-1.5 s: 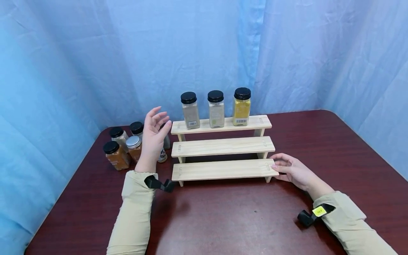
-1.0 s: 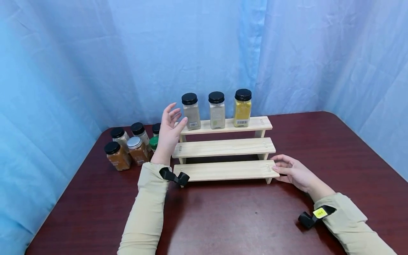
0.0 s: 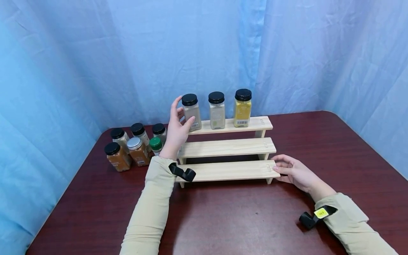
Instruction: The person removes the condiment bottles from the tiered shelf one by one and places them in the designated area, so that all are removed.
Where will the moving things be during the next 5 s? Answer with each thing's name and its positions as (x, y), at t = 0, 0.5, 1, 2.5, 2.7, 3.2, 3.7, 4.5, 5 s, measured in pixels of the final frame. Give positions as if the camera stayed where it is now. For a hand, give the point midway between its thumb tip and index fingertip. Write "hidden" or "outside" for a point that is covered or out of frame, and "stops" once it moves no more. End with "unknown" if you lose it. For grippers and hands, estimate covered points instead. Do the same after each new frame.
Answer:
black-lidded jar of grey spice: (192, 113) (192, 117) (190, 128) (151, 170) (151, 170) (153, 171) stops
left hand: (191, 106) (193, 112) (191, 123) (152, 163) (153, 163) (155, 163) (154, 162) (155, 167) (155, 166)

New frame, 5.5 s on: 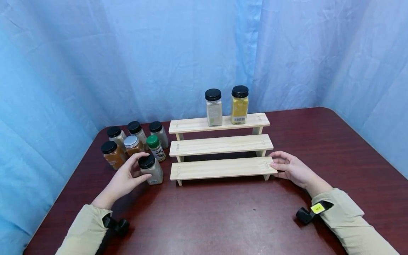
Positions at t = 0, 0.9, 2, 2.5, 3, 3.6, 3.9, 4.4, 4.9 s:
black-lidded jar of off-white powder: (214, 108) (214, 108) (214, 108) (214, 108) (214, 108) (213, 108) (212, 110) (216, 120) (217, 133)
left hand: (154, 163) (142, 145) (197, 103) (213, 99) (217, 101) (216, 102) (214, 105) (217, 114) (217, 126)

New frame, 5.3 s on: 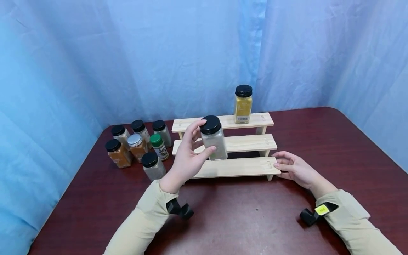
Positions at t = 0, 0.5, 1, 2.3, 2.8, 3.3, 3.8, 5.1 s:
black-lidded jar of off-white powder: (214, 138) (191, 144) (153, 147) (124, 162) (132, 169) (133, 170) (133, 171) (138, 172)
left hand: (214, 134) (189, 141) (148, 145) (125, 156) (134, 163) (132, 164) (132, 167) (117, 145)

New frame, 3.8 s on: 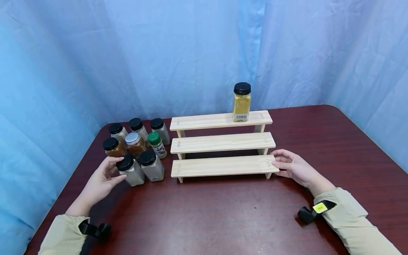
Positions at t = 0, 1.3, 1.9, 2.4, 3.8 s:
left hand: (130, 166) (114, 143) (147, 112) (197, 99) (243, 96)

